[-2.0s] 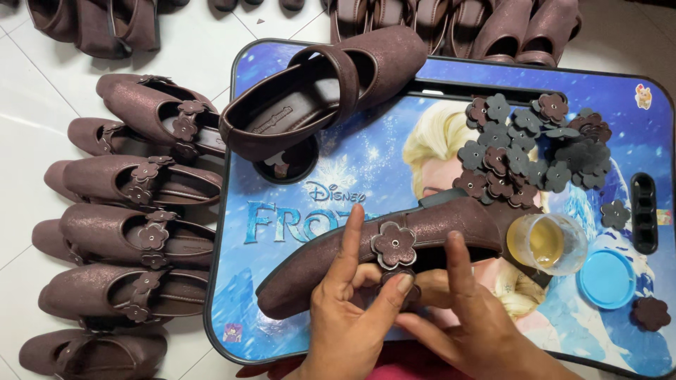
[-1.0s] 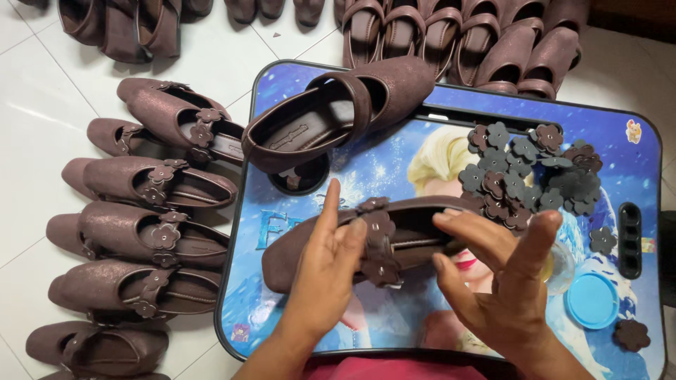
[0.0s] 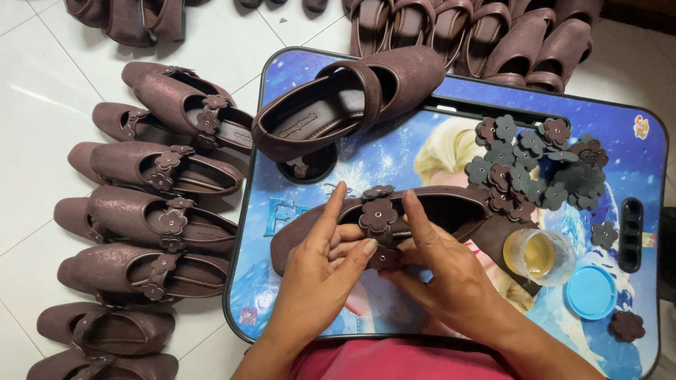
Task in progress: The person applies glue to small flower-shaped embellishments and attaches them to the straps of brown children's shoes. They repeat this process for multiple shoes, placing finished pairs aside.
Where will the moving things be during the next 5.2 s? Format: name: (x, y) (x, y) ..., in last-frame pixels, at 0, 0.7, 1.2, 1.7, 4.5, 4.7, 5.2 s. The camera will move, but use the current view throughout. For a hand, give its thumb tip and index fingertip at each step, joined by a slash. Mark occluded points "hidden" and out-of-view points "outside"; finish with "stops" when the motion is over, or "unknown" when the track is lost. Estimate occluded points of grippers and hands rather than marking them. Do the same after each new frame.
brown shoe with flower-covered strap: (378, 228) (371, 280) (417, 265) (415, 259) hidden hidden hidden
left hand: (370, 247)/(339, 187) (375, 236)/(346, 166) (416, 214)/(387, 139) (391, 255)/(390, 223) unknown
right hand: (389, 275)/(411, 193) (431, 363)/(461, 272) (435, 271)/(544, 220) (408, 246)/(457, 210) (572, 269)/outside (566, 269)/(646, 218) (477, 306)/(512, 267)

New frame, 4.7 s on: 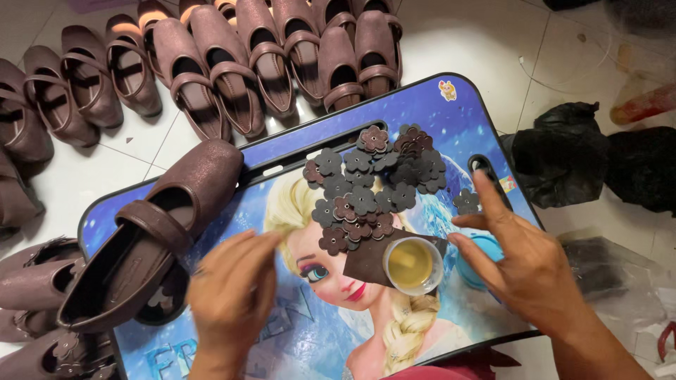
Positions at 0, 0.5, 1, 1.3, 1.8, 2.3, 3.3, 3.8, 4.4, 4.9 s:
brown shoe with strap: (153, 232) (153, 232) (153, 232) (153, 232) (153, 232) (153, 232) (153, 232) (154, 226) (223, 277) (218, 272)
leather flower embellishment: hidden hidden (359, 221) (353, 270) (381, 290) (383, 295) (380, 317) (329, 279) (269, 300) (262, 283)
left hand: (265, 258)/(267, 242) (404, 199)/(384, 188) (352, 221)/(339, 210) (342, 278)/(330, 241) (364, 308)/(349, 258) (365, 310)/(337, 251) (353, 323)/(338, 261) (224, 262)/(178, 243) (261, 295)/(249, 288) (274, 302)/(253, 289)
right hand: (454, 243)/(476, 174) (401, 318)/(410, 266) (408, 328)/(424, 276) (409, 328)/(431, 288) (428, 321)/(407, 299) (415, 315)/(393, 294) (399, 306)/(395, 274) (358, 279)/(352, 231) (293, 291)/(281, 218) (281, 277)/(272, 211)

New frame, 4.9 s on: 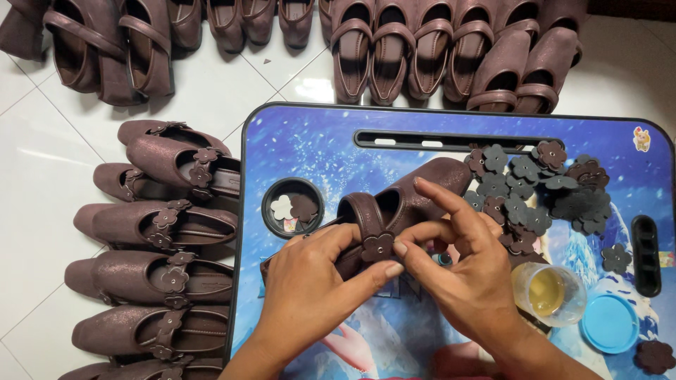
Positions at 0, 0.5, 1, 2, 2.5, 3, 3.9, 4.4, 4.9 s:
brown shoe with strap: (368, 220) (368, 220) (367, 220) (378, 254) (375, 255) (400, 247) (318, 199) (347, 200) (347, 200)
leather flower embellishment: (378, 248) (378, 245) (375, 244) hidden hidden hidden (321, 160) (345, 163) (345, 163)
leather flower embellishment: hidden hidden hidden hidden hidden hidden (555, 213) (520, 294) (441, 288)
left hand: (395, 272)/(365, 250) (386, 252)/(364, 252) (381, 249)/(358, 259) (409, 290)/(385, 292) (399, 292)/(381, 283) (405, 285)/(384, 248) (280, 205)/(290, 181) (486, 323)/(475, 277) (435, 292)/(440, 286)
right hand: (400, 251)/(419, 185) (399, 253)/(416, 187) (396, 253)/(413, 190) (467, 364)/(503, 329) (478, 362)/(517, 333) (546, 338)/(605, 311) (551, 218)/(606, 165) (536, 306)/(599, 230) (488, 334)/(518, 298)

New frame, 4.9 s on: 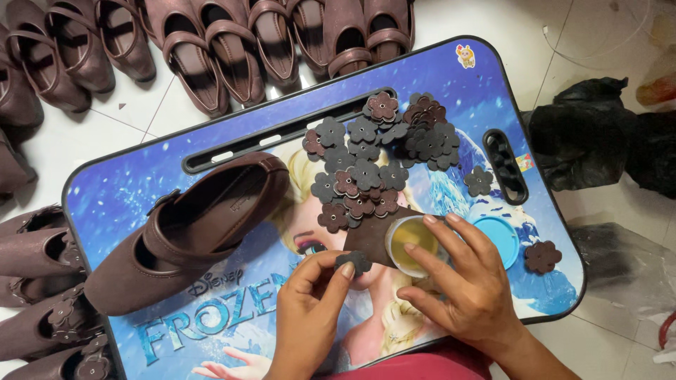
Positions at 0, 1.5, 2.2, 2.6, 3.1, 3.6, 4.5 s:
brown shoe with strap: (185, 234) (185, 234) (185, 234) (185, 234) (205, 226) (220, 254) (213, 259)
leather flower embellishment: (166, 201) (166, 201) (166, 201) (166, 201) (183, 192) hidden hidden
leather flower embellishment: (353, 263) (378, 282) (374, 284) (362, 301) (271, 251) (277, 257) (271, 261)
left hand: (347, 270)/(353, 261) (360, 291)/(350, 242) (355, 289)/(345, 241) (340, 297)/(339, 250) (253, 254)/(226, 240) (269, 283)/(254, 261) (268, 274)/(253, 271)
right hand: (400, 289)/(413, 246) (412, 294)/(394, 276) (415, 295)/(393, 280) (377, 299)/(371, 269) (302, 249)/(281, 187) (304, 245)/(275, 178) (295, 256)/(268, 192)

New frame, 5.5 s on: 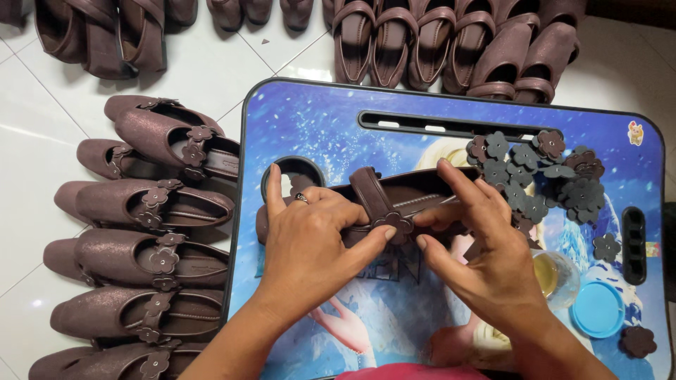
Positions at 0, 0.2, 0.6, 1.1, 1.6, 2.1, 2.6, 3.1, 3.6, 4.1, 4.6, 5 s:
brown shoe with strap: (370, 207) (370, 200) (370, 203) (370, 203) (371, 205) (375, 205) (371, 203) (373, 203) (372, 204) (372, 227) (369, 233) (369, 232)
leather flower embellishment: (394, 227) (394, 218) (392, 216) (385, 218) (386, 221) (414, 226) (397, 221) (396, 218) (394, 218) (402, 268) (389, 274) (387, 274)
left hand: (386, 236)/(363, 228) (387, 226)/(364, 218) (372, 191)/(362, 222) (375, 192)/(361, 228) (375, 190)/(356, 231) (376, 188)/(353, 229) (380, 192)/(373, 216) (401, 233)/(373, 220) (396, 234)/(372, 218) (388, 274)/(369, 265) (384, 278)/(372, 264) (381, 277)/(370, 268)
right hand: (423, 245)/(444, 165) (424, 230)/(444, 154) (429, 223)/(449, 155) (398, 227)/(407, 174) (404, 222)/(411, 176) (437, 229)/(486, 154) (420, 221)/(473, 154) (420, 222)/(474, 158) (416, 226)/(465, 161) (424, 270)/(450, 203) (419, 280)/(446, 225) (393, 281)/(421, 223)

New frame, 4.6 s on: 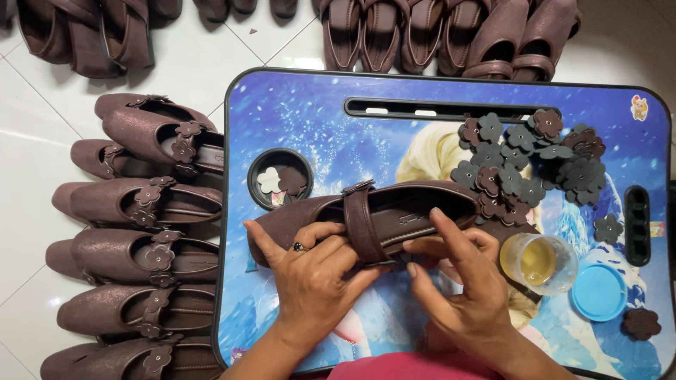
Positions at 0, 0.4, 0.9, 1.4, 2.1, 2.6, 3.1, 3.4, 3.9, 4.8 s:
brown shoe with strap: (361, 224) (362, 223) (362, 224) (337, 208) (334, 212) (320, 205) (336, 206) stops
leather flower embellishment: (358, 187) (358, 187) (357, 187) (330, 170) (332, 178) (312, 174) (325, 167) stops
leather flower embellishment: (382, 265) (380, 265) (384, 262) (364, 248) (362, 251) (363, 244) (363, 237) stops
leather flower embellishment: hidden hidden hidden hidden hidden (561, 181) (519, 279) (445, 245) (437, 246) (474, 274)
left hand: (380, 268)/(367, 255) (377, 268)/(365, 259) (390, 280)/(370, 250) (348, 254)/(346, 235) (348, 257)/(346, 236) (335, 257)/(326, 223) (422, 306)/(409, 254) (443, 254)/(451, 240) (433, 254)/(437, 228) (458, 278)/(463, 243)
right hand: (415, 270)/(439, 212) (388, 271)/(413, 211) (448, 273)/(521, 194) outside outside (556, 198)/(636, 119) (539, 293)/outside (515, 295)/(552, 258) (483, 315)/(515, 270) (503, 307)/(497, 277)

